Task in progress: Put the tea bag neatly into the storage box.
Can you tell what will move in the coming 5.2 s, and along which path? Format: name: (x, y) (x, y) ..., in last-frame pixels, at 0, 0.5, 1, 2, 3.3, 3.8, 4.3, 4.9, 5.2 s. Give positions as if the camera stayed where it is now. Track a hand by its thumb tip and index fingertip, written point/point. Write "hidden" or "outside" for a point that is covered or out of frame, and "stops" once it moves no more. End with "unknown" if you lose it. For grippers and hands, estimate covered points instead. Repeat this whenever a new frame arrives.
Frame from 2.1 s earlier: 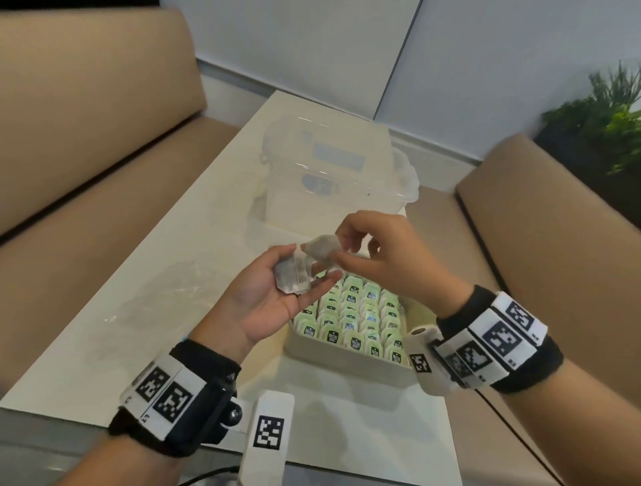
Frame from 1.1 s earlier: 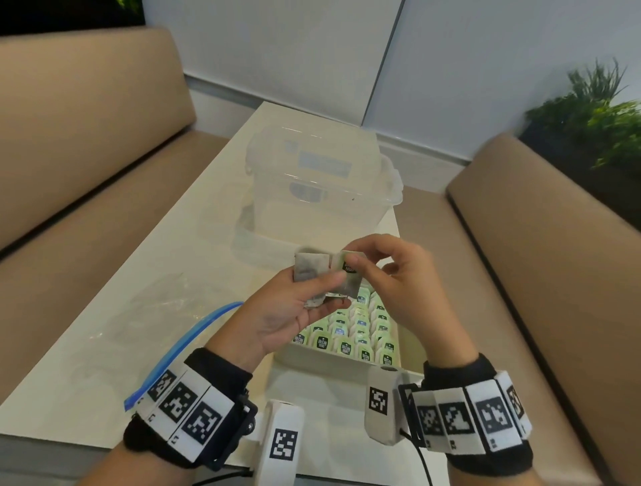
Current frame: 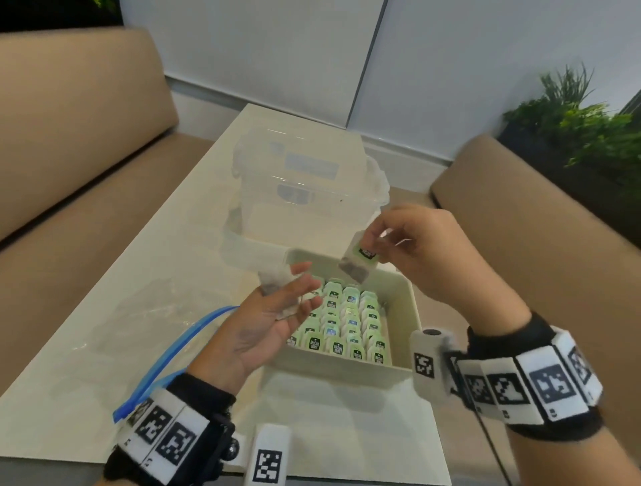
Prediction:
green-tagged tea bag: (359, 258) (394, 309) (384, 308) hidden hidden hidden hidden hidden hidden
green-tagged tea bag: (277, 281) (235, 273) (227, 266) (224, 262) (291, 270) (318, 285) (334, 275) (325, 268) (331, 263)
green-tagged tea bag: (272, 284) (238, 288) (230, 284) (229, 283) (275, 293) (290, 289) (301, 284) (294, 276) (288, 275)
left hand: (315, 276)/(311, 263) (266, 276)/(267, 261) (256, 272)/(258, 257) (254, 283)/(259, 259) (286, 264)/(308, 261) (318, 302)/(325, 280) (334, 289)/(335, 274) (338, 281)/(335, 268) (327, 276)/(326, 256)
right hand: (371, 244)/(363, 247) (397, 292)/(401, 299) (387, 296)/(395, 297) (391, 318)/(393, 310) (297, 290)/(304, 284) (313, 271)/(311, 269) (327, 258)/(319, 258) (325, 252)/(320, 250) (335, 250)/(331, 246)

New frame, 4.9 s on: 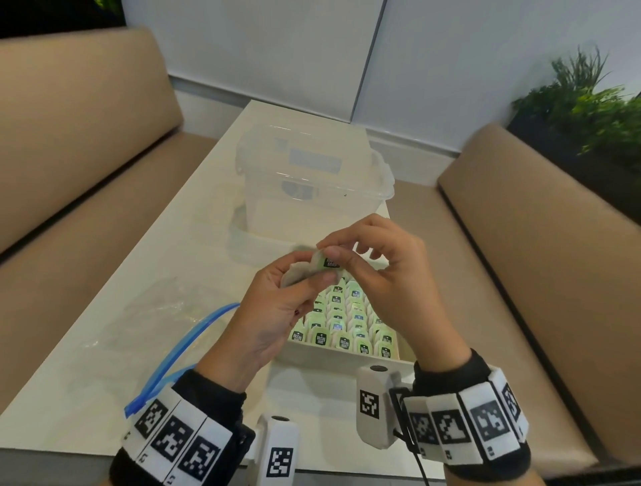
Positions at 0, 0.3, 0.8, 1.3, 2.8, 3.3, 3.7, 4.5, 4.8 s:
green-tagged tea bag: (324, 264) (331, 259) (404, 303) (389, 297) stops
green-tagged tea bag: (296, 273) (290, 272) (239, 288) (225, 288) (271, 287) (296, 264) (312, 248) (321, 229) (329, 232)
left hand: (340, 277)/(337, 263) (329, 271)/(328, 251) (261, 275)/(262, 261) (250, 277)/(248, 262) (252, 252)/(296, 258) (292, 263)/(312, 263) (321, 265)/(320, 234) (339, 241)/(339, 225) (341, 246)/(342, 232)
right hand: (327, 248)/(321, 245) (337, 245)/(333, 241) (406, 285)/(398, 295) (394, 291)/(400, 293) (301, 265)/(290, 253) (299, 298)/(303, 281) (316, 235)/(310, 232) (313, 201)/(317, 202) (326, 203)/(329, 205)

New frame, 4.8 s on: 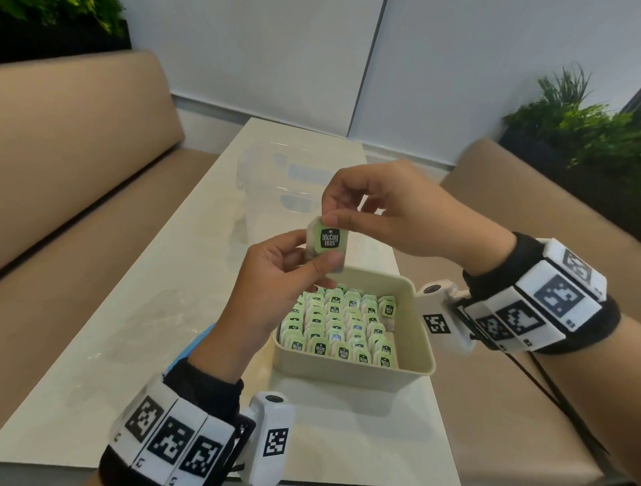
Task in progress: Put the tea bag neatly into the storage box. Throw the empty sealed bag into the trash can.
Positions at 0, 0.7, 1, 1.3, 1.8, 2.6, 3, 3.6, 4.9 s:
green-tagged tea bag: (327, 243) (399, 316) (392, 322) stops
clear bag with blue zip seal: (152, 336) (152, 336) (152, 336) (152, 336) (152, 336) (149, 336) (194, 291) (417, 167) (450, 198)
left hand: (338, 256)/(339, 242) (242, 275)/(240, 257) (231, 281)/(222, 263) (220, 278)/(214, 263) (201, 274)/(207, 264) (229, 349)/(236, 350) (164, 249)/(223, 220) (309, 195)/(323, 173) (395, 112)/(416, 92)
right hand: (324, 215)/(327, 218) (401, 301)/(393, 314) (394, 310)/(394, 316) (392, 312)/(394, 315) (388, 329)/(397, 322) (342, 259)/(316, 261) (283, 259)/(281, 167) (462, 141)/(464, 135) (479, 225)/(481, 184)

